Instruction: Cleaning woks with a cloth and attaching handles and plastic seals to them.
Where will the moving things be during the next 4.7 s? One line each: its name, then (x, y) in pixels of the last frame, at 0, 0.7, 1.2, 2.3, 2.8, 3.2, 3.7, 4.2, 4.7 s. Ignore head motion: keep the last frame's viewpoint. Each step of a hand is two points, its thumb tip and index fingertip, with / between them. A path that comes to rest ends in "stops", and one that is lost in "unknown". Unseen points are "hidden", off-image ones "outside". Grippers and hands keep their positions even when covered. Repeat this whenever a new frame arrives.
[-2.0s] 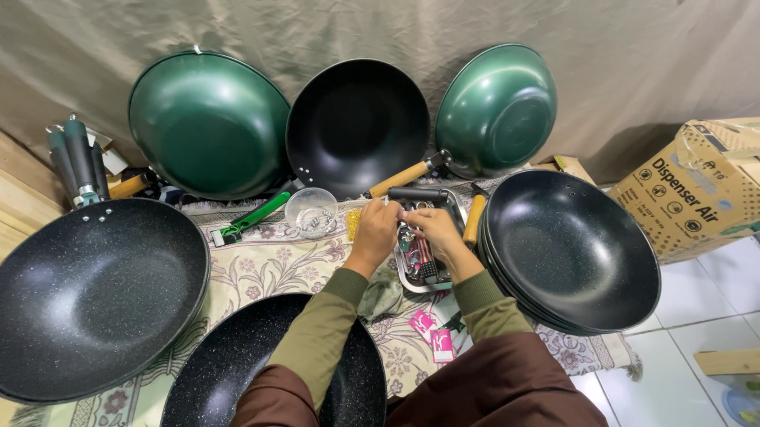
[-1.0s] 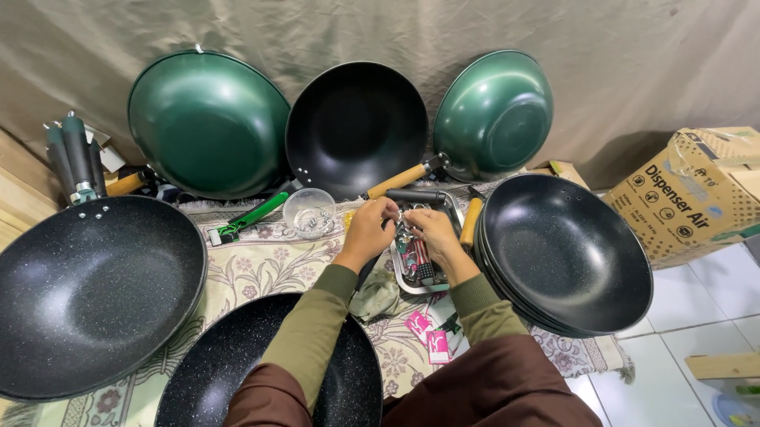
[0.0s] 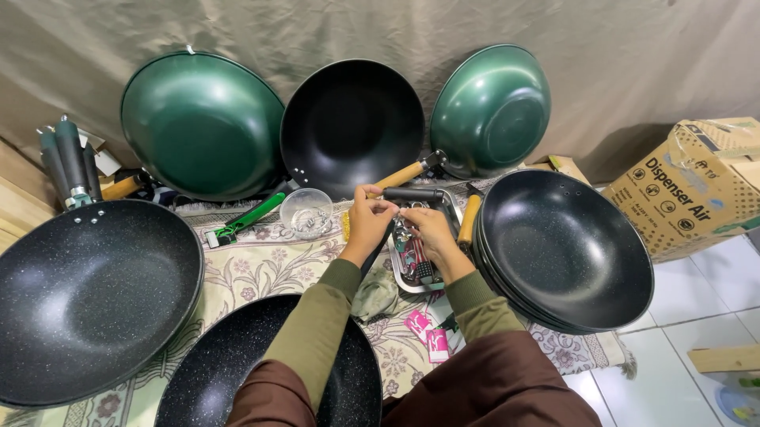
left hand: (394, 210)/(378, 193) (395, 211)/(383, 199) (397, 215)/(394, 209) (394, 218)/(389, 210) (389, 212)/(378, 203) (392, 207)/(382, 195) (394, 213)/(384, 200) (394, 214)/(393, 203) (395, 217)/(394, 207)

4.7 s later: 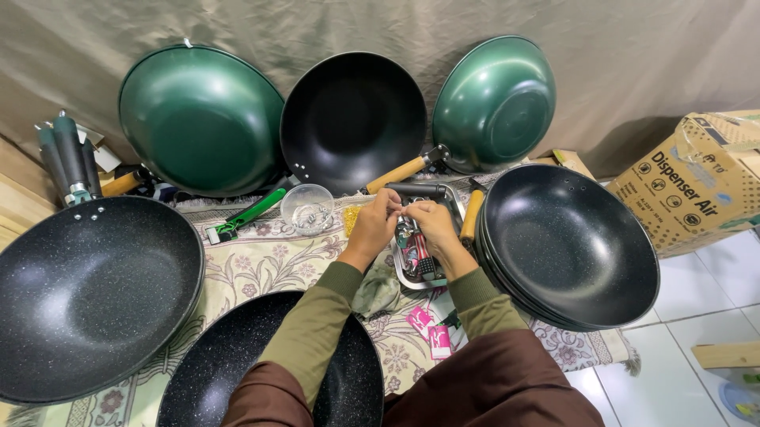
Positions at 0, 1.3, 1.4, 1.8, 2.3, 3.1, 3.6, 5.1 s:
small clear plastic seal: (399, 210) (404, 226) (403, 222) (405, 232) (405, 237) (403, 234) (402, 239) (411, 227)
left hand: (397, 214)/(396, 203) (400, 227)/(391, 225) (402, 228)/(396, 232) (395, 238)/(389, 234) (404, 232)/(399, 232) (401, 242)/(400, 235) (402, 235)/(403, 233) (413, 230)/(396, 194)
right hand: (400, 212)/(401, 211) (421, 203)/(417, 204) (417, 199)/(413, 200) (412, 196)/(406, 198) (405, 202)/(401, 207) (405, 236)/(407, 226) (404, 247)/(404, 237) (415, 221)/(416, 221)

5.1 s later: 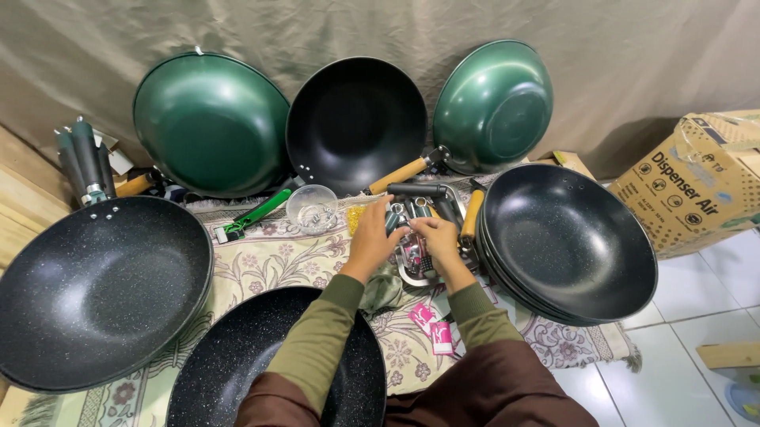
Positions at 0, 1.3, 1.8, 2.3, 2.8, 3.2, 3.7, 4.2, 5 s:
small clear plastic seal: (407, 227) (402, 211) (402, 209) (405, 206) (405, 205) (405, 207) stops
left hand: (408, 229)/(391, 195) (400, 214)/(399, 213) (403, 209)/(398, 212) (403, 205)/(400, 204) stops
right hand: (411, 221)/(412, 221) (401, 212)/(399, 209) (397, 216)/(400, 211) (409, 212)/(412, 202) (408, 208)/(410, 205) (404, 209)/(406, 208) stops

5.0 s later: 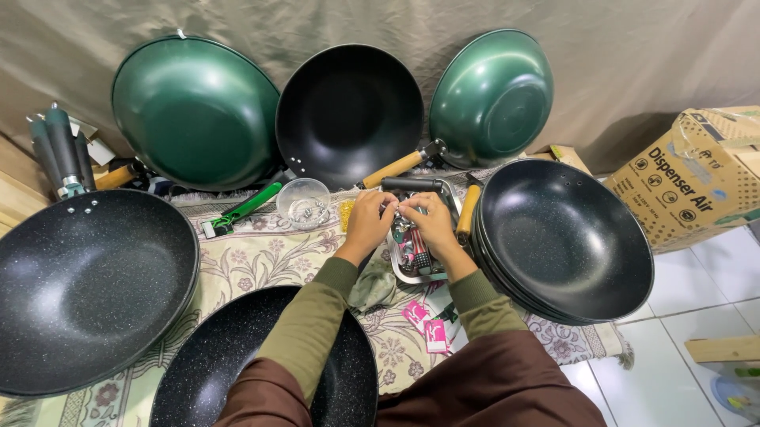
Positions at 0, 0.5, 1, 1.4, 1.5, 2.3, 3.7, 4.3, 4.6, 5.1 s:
left hand: (396, 204)/(395, 204) (397, 207)/(396, 207) (393, 206)/(396, 201) (394, 208)/(392, 203) (394, 209)/(392, 205) (392, 210)/(393, 211) (395, 210)/(395, 210) (394, 208)/(385, 196) (388, 208)/(377, 194) (368, 274)/(351, 256)
right hand: (400, 210)/(401, 206) (401, 211)/(402, 208) (400, 211)/(402, 209) (399, 211)/(401, 208) (399, 212)/(401, 209) (399, 213)/(400, 210) (399, 211)/(397, 210) (398, 209)/(397, 209) (397, 204)/(396, 202) (366, 278)/(369, 267)

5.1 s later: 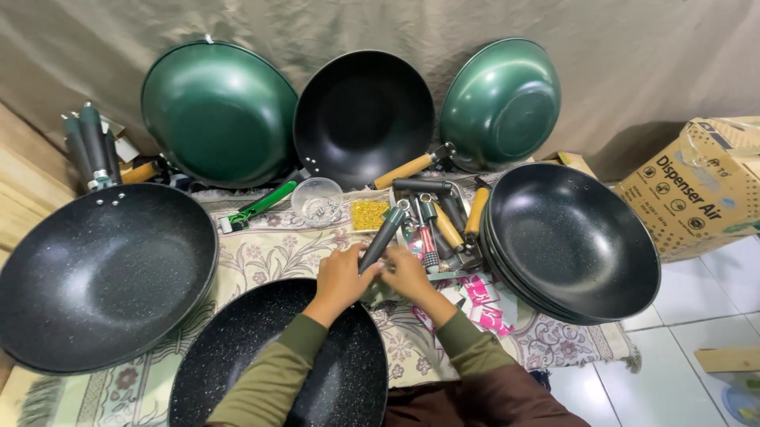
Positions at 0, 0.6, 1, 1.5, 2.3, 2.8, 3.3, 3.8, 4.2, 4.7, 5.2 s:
grey-green cleaning cloth: (382, 288) (376, 287) (342, 247) (360, 216) (335, 250) (360, 215) (372, 199) (357, 221) (335, 248) (331, 250) (343, 239)
left hand: (380, 267)/(364, 250) (376, 266)/(356, 269) (370, 277)/(358, 281) (369, 277)/(356, 275) (363, 278)/(356, 284) (371, 278)/(356, 277) (372, 275)/(357, 276) (371, 276)/(355, 275) (361, 283)/(355, 287) (362, 285)/(354, 284) (371, 281)/(356, 280)
right hand: (378, 273)/(381, 261) (379, 278)/(380, 262) (342, 252)/(348, 237) (356, 217)/(372, 212) (333, 257)/(356, 253) (359, 219)/(375, 216) (372, 201)/(384, 205) (352, 224)/(370, 222) (337, 247)/(353, 251) (344, 249)/(346, 243) (344, 242)/(359, 239)

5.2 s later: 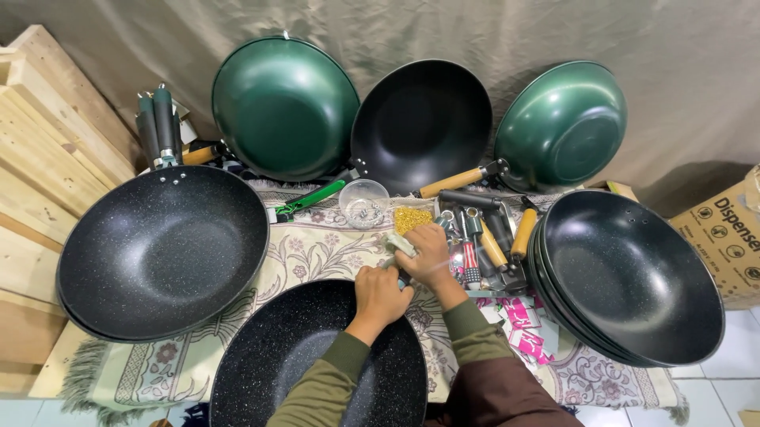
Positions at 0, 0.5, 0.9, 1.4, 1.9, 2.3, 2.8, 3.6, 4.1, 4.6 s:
black speckled wok with grey-green handle: (318, 362) (318, 362) (319, 361) (316, 362) (317, 359) (318, 357) (318, 353) (340, 340) (368, 323) (366, 327)
grey-green cleaning cloth: (399, 243) (418, 226) (406, 238) (391, 245) (406, 252) (410, 260) (425, 245) (389, 255) (342, 240) (352, 243)
left hand: (410, 288)/(394, 285) (411, 284)/(396, 283) (409, 284)/(397, 280) (412, 278)/(380, 232) (398, 282)/(403, 239) (416, 282)/(402, 245) (438, 256)/(424, 224) (383, 266)/(392, 245) (328, 259)/(335, 233) (339, 257)/(342, 223)
right hand: (390, 246)/(404, 245) (415, 227)/(419, 222) (400, 238)/(404, 236) (394, 254)/(388, 241) (405, 254)/(408, 210) (421, 232)/(417, 213) (439, 223)/(433, 204) (454, 200)/(457, 186) (491, 187)/(489, 179) (443, 223)/(457, 192)

